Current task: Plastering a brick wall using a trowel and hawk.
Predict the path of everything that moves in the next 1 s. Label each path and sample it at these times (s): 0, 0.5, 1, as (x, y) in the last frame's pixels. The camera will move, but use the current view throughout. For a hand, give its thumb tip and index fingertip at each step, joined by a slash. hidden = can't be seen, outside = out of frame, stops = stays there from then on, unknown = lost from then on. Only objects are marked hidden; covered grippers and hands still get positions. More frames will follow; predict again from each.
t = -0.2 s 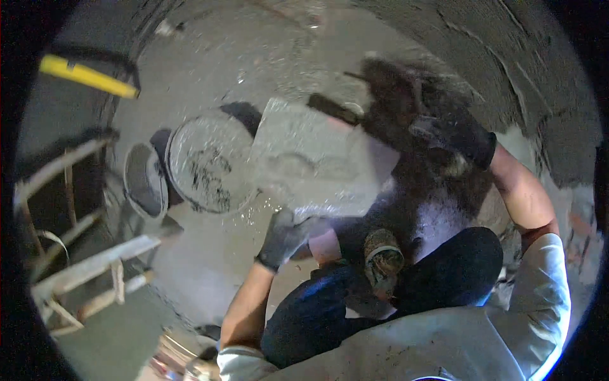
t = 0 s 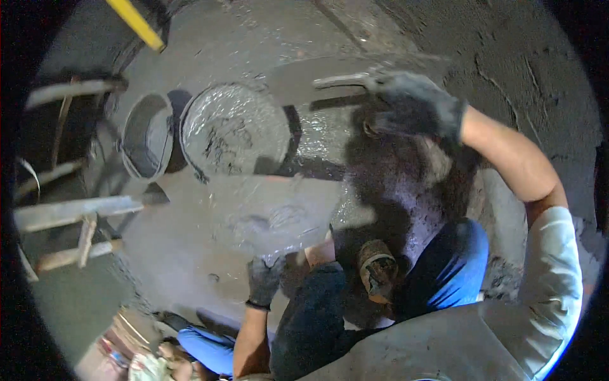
square plastering hawk: (272, 213) (277, 211) (282, 203)
steel plastering trowel: (354, 80) (228, 126) (227, 119)
left hand: (283, 261)/(278, 260) (304, 246)/(301, 246) (304, 241)/(301, 237)
right hand: (390, 112)/(375, 82) (247, 164)/(244, 157) (241, 151)/(240, 144)

